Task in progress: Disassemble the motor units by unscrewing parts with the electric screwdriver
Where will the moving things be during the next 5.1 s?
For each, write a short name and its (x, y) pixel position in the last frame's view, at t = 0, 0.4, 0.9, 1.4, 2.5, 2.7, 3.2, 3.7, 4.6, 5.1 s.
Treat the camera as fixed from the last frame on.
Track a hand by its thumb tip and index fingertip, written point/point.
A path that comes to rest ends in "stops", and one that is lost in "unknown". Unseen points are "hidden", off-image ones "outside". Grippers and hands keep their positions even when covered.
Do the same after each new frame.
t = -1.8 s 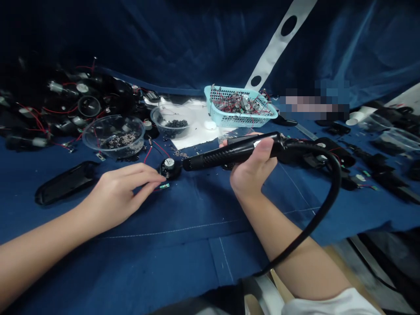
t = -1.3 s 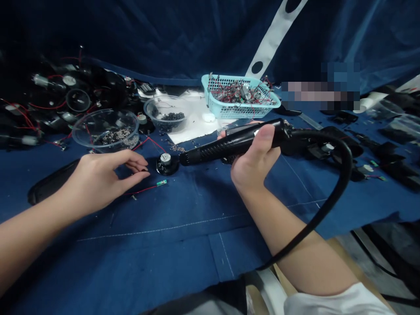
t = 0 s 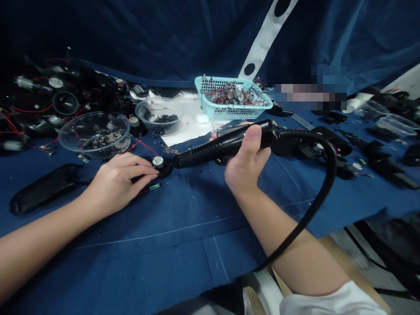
black corded electric screwdriver: (227, 145) (233, 146) (255, 141) (252, 143) (250, 141) (252, 140) (251, 142) (252, 142) (256, 144) (257, 145)
left hand: (154, 172)/(158, 176) (153, 183)/(160, 183) (173, 156)/(174, 156) (175, 147)/(169, 154) (178, 158)/(168, 154) (173, 151)/(173, 153) (183, 162)/(185, 154) (187, 174)/(191, 165) (180, 180)/(190, 172) (185, 184)/(192, 179)
right hand: (254, 129)/(231, 124) (274, 126)/(238, 124) (249, 129)/(241, 114) (235, 128)/(231, 128) (267, 108)/(251, 122) (270, 106)/(255, 122) (286, 110)/(261, 123) (280, 109)/(255, 120) (277, 114)/(250, 123) (276, 116)/(251, 125)

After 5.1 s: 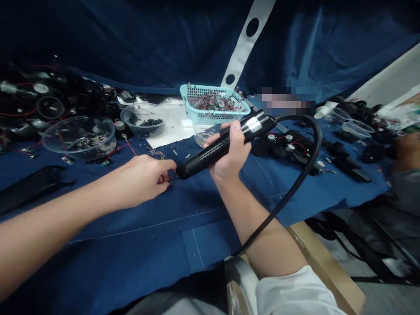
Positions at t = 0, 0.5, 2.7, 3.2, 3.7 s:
black corded electric screwdriver: (224, 144) (213, 147) (214, 147) (216, 145) (221, 143)
round black motor unit with silver cap and red wires: (141, 172) (141, 172) (141, 172) (141, 172) (155, 162)
left hand: (166, 182)/(173, 178) (156, 177)/(152, 168) unknown
right hand: (235, 121)/(220, 128) (239, 118)/(221, 131) (238, 118)/(221, 131) (240, 118)/(223, 131) (250, 118)/(228, 129)

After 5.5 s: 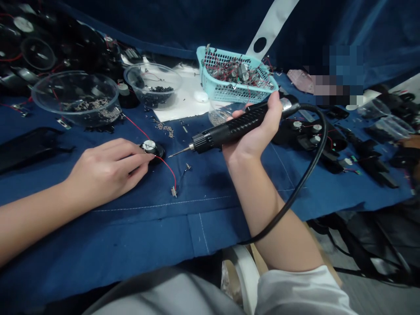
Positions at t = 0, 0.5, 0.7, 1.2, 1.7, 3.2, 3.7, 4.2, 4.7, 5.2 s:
black corded electric screwdriver: hidden hidden (239, 128) (232, 126) (221, 126) (228, 123) (222, 123) (223, 120) stops
round black motor unit with silver cap and red wires: (151, 150) (151, 154) (152, 158) (147, 159) (147, 159) (145, 159) (143, 159) (137, 159) (140, 159) (142, 159)
left hand: (148, 162)/(152, 160) (142, 165)/(149, 169) (139, 169)/(149, 167) (141, 171)/(150, 175) (145, 166)/(149, 172) (147, 167)/(151, 168) (147, 166)/(151, 168) (141, 176)/(142, 179) (142, 175)/(145, 180) (145, 169)/(147, 173)

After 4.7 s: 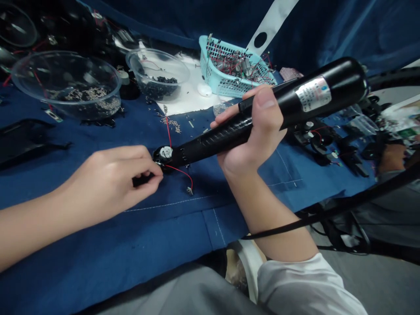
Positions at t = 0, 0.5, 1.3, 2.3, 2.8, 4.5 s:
black corded electric screwdriver: (266, 114) (269, 114) (272, 114) (240, 50) (217, 49) (285, 117)
round black motor unit with silver cap and red wires: (165, 156) (167, 156) (168, 155) (157, 157) (150, 159) (174, 155)
left hand: (158, 173)/(159, 178) (159, 166)/(160, 170) (164, 163)/(161, 166) (163, 162)/(160, 168) (161, 168)/(165, 148) unknown
right hand: (274, 83)/(243, 98) (260, 85)/(244, 99) (290, 82)/(248, 97) (158, 28)/(188, 84) (133, 46)/(176, 93) (276, 91)/(249, 105)

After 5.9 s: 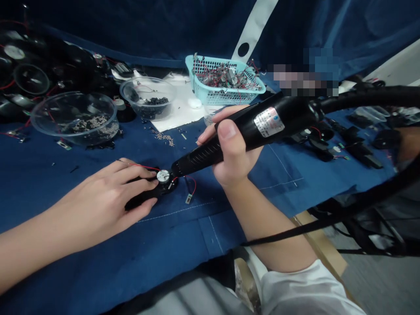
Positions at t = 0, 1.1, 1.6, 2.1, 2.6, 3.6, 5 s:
black corded electric screwdriver: (244, 133) (291, 115) (229, 137) (221, 145) (220, 141) hidden (142, 55)
long black plastic housing shell: (136, 196) (136, 193) (136, 193) (136, 193) (136, 193) (142, 184) (144, 180)
left hand: (157, 198)/(162, 188) (195, 145)/(193, 151) (127, 190)/(124, 210) unknown
right hand: (216, 122)/(210, 124) (319, 87)/(290, 95) (291, 81)/(244, 103) (285, 94)/(234, 113) (294, 88)/(237, 111) unknown

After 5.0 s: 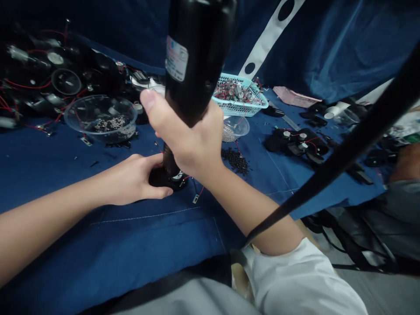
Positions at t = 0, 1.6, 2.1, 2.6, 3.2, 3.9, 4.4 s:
black corded electric screwdriver: (190, 83) (319, 196) (334, 165) (347, 162) (213, 142) (218, 145) (211, 141)
round black motor unit with silver cap and red wires: (176, 179) (332, 154) hidden hidden hidden hidden hidden
long black plastic housing shell: (158, 178) (308, 153) hidden hidden hidden hidden hidden
right hand: (128, 87)/(152, 119) (330, 166)/(309, 156) (346, 138)/(336, 143) (364, 130)/(365, 130) (190, 140)/(194, 136) (202, 140)/(200, 139) (199, 129)/(194, 133)

